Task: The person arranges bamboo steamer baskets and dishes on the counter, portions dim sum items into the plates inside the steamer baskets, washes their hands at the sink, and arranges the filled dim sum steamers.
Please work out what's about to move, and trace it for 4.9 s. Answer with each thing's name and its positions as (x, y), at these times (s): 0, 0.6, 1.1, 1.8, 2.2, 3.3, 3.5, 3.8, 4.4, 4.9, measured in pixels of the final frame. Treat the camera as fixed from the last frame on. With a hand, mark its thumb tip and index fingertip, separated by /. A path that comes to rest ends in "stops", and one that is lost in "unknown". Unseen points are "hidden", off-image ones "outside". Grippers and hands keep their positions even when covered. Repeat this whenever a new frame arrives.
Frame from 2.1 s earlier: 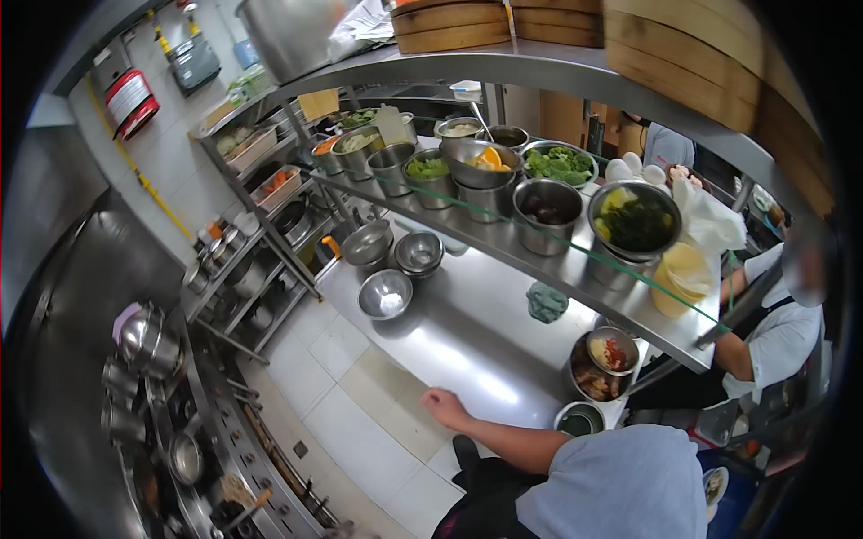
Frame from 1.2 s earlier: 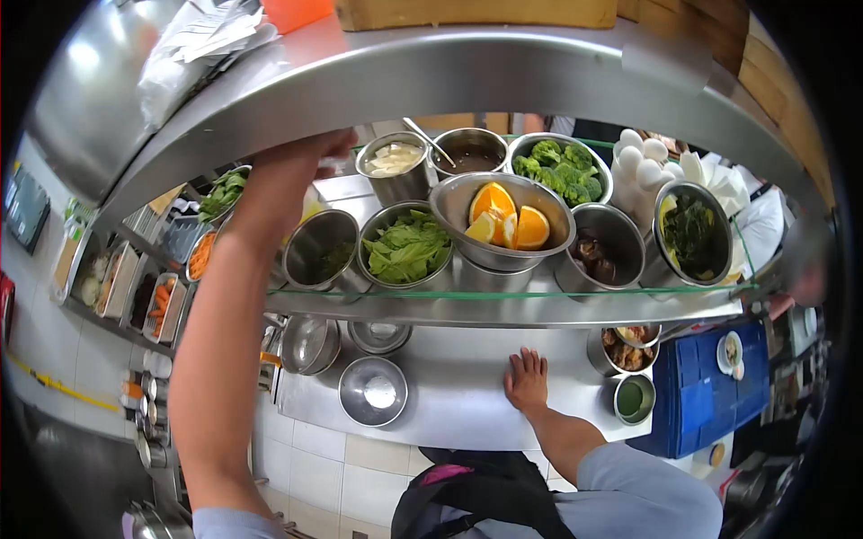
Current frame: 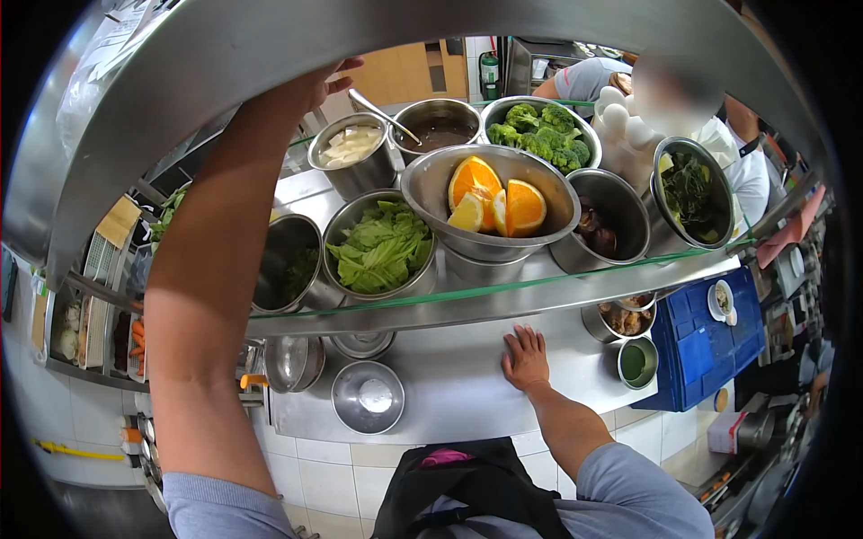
left hand: (371, 34)/(368, 34) (378, 37)/(371, 36) (376, 38)/(368, 38) (374, 41)/(366, 41) (378, 43)/(377, 39) (370, 31)/(363, 30) (363, 63)/(342, 38) (379, 227)/(390, 176) unknown

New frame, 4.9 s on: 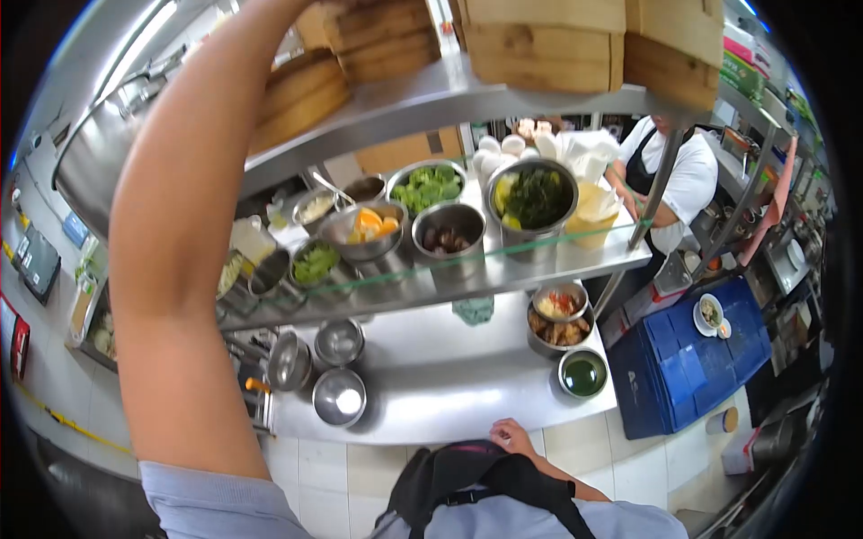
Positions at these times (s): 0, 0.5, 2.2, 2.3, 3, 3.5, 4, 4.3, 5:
small brown bamboo steamer: hidden hidden hidden hidden (449, 378) (441, 351) stops

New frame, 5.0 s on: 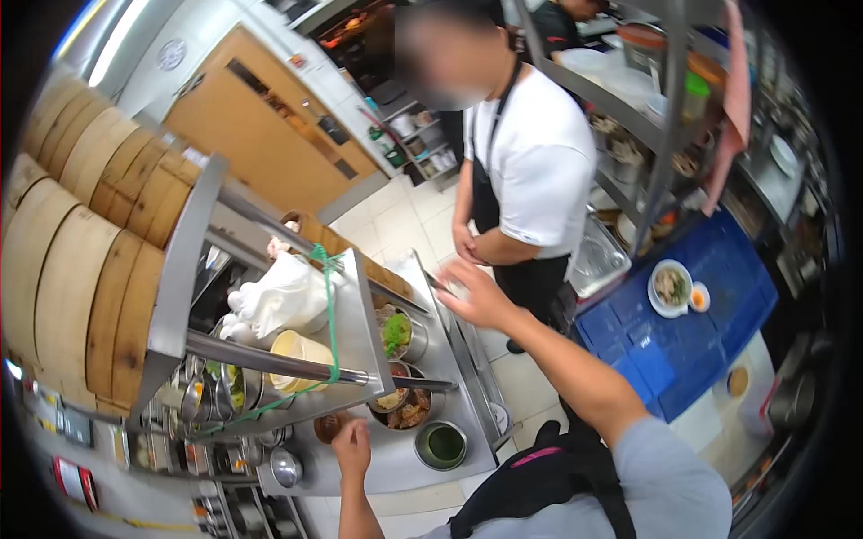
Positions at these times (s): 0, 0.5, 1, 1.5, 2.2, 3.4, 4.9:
bamboo steamer with dumplings: (286, 240) (286, 237) (299, 349) (346, 506) (306, 479) (297, 470) (297, 470)
left hand: (358, 423)/(363, 420) (404, 516)/(406, 510) outside outside outside (347, 531)/(352, 531) (307, 436)/(306, 431)
right hand: (442, 295)/(446, 281) (310, 240)/(298, 222) (327, 202)/(322, 173) (421, 508)/(416, 466) (332, 484)/(323, 472) unknown

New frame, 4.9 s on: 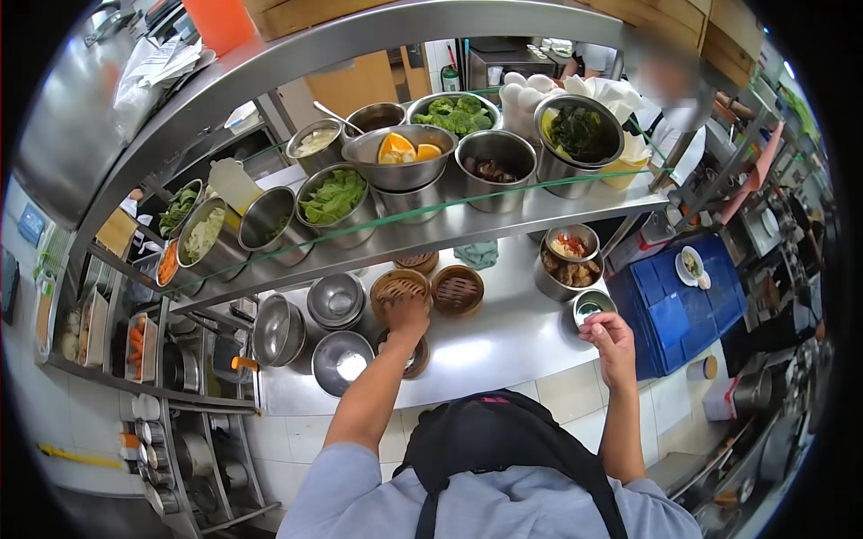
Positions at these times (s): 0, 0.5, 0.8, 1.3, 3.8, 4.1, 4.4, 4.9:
small brown bamboo steamer: hidden hidden hidden hidden hidden hidden (464, 256) (496, 241)
small brown bamboo steamer: hidden hidden hidden hidden hidden hidden (623, 312) (548, 360)
left hand: (425, 307)/(419, 301) (472, 356)/(482, 333) outside unknown
right hand: (595, 322)/(592, 318) (563, 340)/(561, 337) (558, 332)/(557, 328) (564, 337)/(561, 333) unknown

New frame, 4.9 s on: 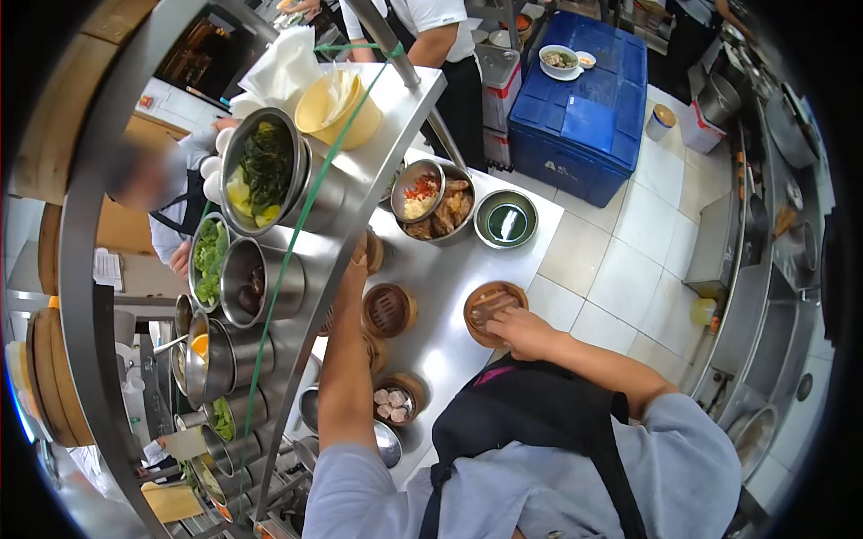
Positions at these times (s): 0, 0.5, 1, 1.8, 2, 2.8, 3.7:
steel mixing bowl: (384, 445) (384, 445) (384, 445) (384, 445) (384, 445) outside (313, 523)
small brown bamboo steamer: (495, 313) (466, 290) (428, 285) (429, 291) (429, 291) (429, 291) hidden
left hand: (373, 256)/(347, 240) (457, 361)/(433, 353) (410, 327)/(393, 307) (481, 458)/(475, 453) (420, 467)/(407, 467) outside (310, 530)/(312, 527)
right hand: (509, 339)/(493, 328) (492, 313)/(472, 310) (458, 296)/(438, 299) (474, 355)/(480, 354) (466, 347)/(479, 346) (471, 337)/(482, 337) (505, 435)/(514, 440)

